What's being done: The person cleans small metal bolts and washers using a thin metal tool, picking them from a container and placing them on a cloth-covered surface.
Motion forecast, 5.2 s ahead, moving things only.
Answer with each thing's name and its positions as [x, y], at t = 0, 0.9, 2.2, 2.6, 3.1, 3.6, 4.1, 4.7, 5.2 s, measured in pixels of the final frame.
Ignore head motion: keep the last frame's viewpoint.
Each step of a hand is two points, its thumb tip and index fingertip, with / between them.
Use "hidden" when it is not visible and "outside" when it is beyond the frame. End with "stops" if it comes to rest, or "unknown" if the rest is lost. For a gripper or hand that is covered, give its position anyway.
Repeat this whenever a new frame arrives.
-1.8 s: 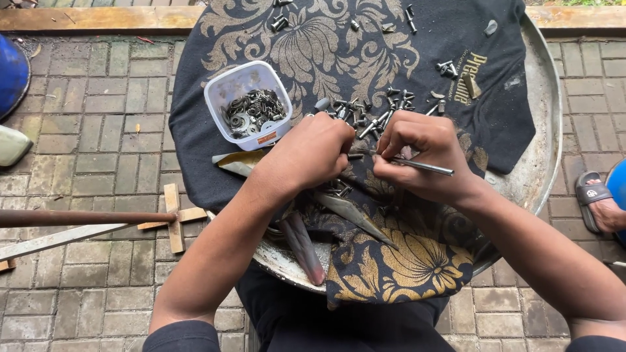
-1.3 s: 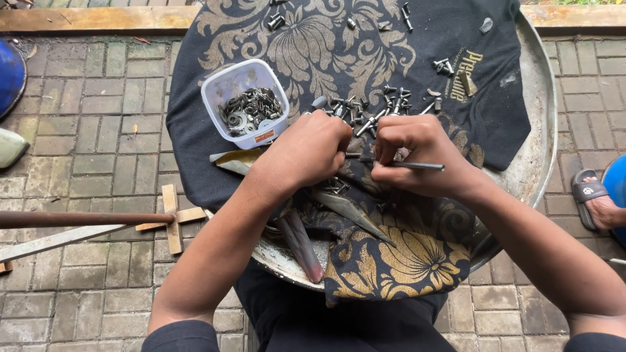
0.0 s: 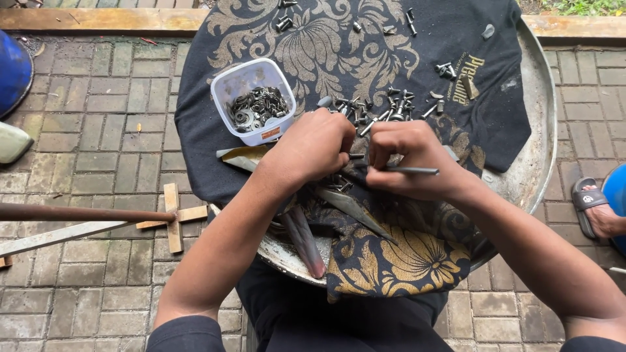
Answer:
thin metal rod tool: [397, 169] [397, 166] [399, 160] [409, 152] [435, 128] [438, 125] [437, 127] [417, 150] [412, 154]
left hand: [345, 154]/[347, 150] [346, 155]/[346, 151] [346, 156]/[346, 152] [347, 150]/[341, 149] [349, 123]/[344, 121] [355, 126]/[356, 122] [358, 122]/[360, 128] [361, 132]/[359, 127] [361, 132]/[357, 131]
right hand: [355, 169]/[384, 171] [355, 162]/[382, 164] [364, 153]/[385, 160] [373, 140]/[394, 149] [396, 115]/[411, 114] [395, 119]/[406, 117] [393, 123]/[404, 123] [384, 137]/[401, 146] [380, 138]/[399, 146]

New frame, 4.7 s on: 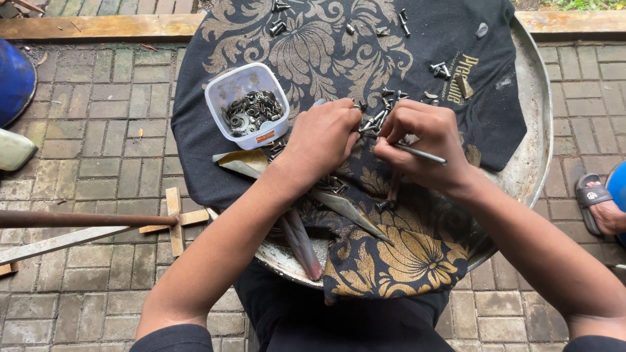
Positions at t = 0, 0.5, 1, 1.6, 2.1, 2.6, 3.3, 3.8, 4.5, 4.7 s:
thin metal rod tool: [409, 150] [404, 153] [418, 140] [411, 147] [416, 141] [413, 147] [410, 157] [414, 149] stops
right hand: [376, 136]/[392, 146] [372, 137]/[391, 145] [381, 126]/[399, 138] [375, 135]/[396, 144] [394, 124]/[409, 135] [381, 134]/[402, 144] [375, 142]/[395, 152] [376, 133]/[397, 145] stops

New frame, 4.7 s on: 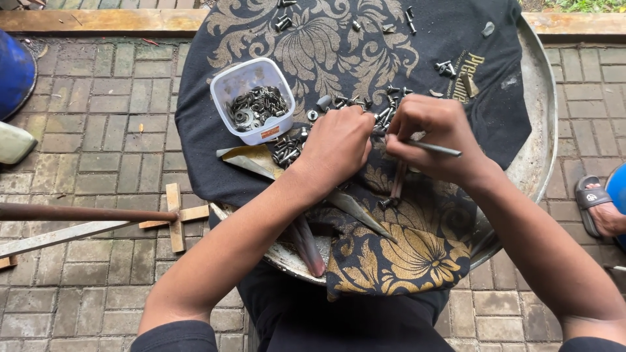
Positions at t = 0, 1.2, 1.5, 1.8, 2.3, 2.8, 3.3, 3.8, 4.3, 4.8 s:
thin metal rod tool: [420, 145] [415, 152] [422, 142] [424, 145] [445, 134] [448, 134] [464, 116] [439, 139] [423, 158] [421, 166]
small reddish-brown stick: [399, 178] [399, 178] [399, 178] [399, 178] [399, 178] [399, 178] [399, 178] [369, 166] [376, 161] [379, 157]
left hand: [361, 133]/[360, 131] [360, 134]/[359, 128] [360, 134]/[358, 128] [361, 135]/[358, 130] [362, 150]/[355, 142] [370, 130]/[371, 122] [378, 153]/[369, 146] [351, 163]/[343, 162] [364, 169]/[351, 168] [361, 172]/[354, 171]
right hand: [384, 133]/[407, 142] [378, 137]/[400, 146] [392, 121]/[409, 133] [387, 126]/[408, 139] [405, 120]/[423, 129] [404, 119]/[419, 121] [417, 109]/[420, 107] [389, 146]/[389, 151] [391, 159]/[412, 160] [389, 163]/[418, 169]

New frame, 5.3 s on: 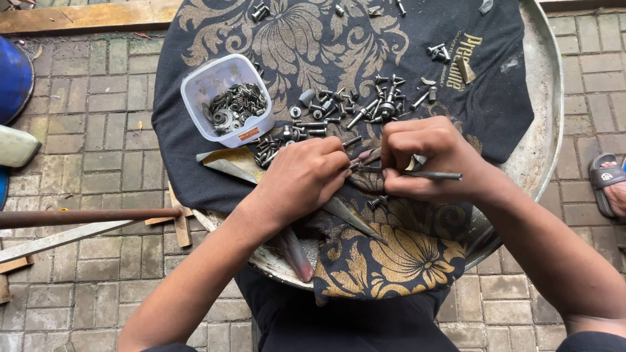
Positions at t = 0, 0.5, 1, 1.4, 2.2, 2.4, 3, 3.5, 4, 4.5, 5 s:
right hand: [376, 168]/[412, 172] [371, 171]/[407, 176] [371, 178]/[405, 181] [369, 171]/[407, 177] [371, 175]/[405, 179] [372, 172]/[408, 176] [373, 175]/[408, 177] [373, 169]/[386, 172] [367, 170]/[379, 169] [368, 168]/[374, 167] [365, 168]/[371, 169]

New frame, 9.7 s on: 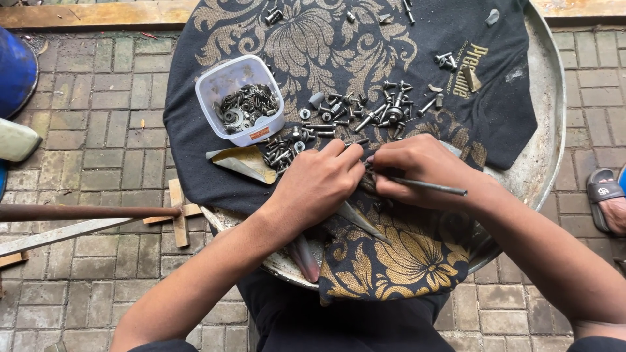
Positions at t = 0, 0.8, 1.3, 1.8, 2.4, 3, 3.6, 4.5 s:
right hand: [375, 179]/[381, 180] [373, 176]/[380, 177] [372, 172]/[377, 171] [375, 165]/[382, 167] [375, 175]/[382, 175] [373, 179]/[382, 180] [374, 173]/[380, 175] [375, 163]/[382, 167]

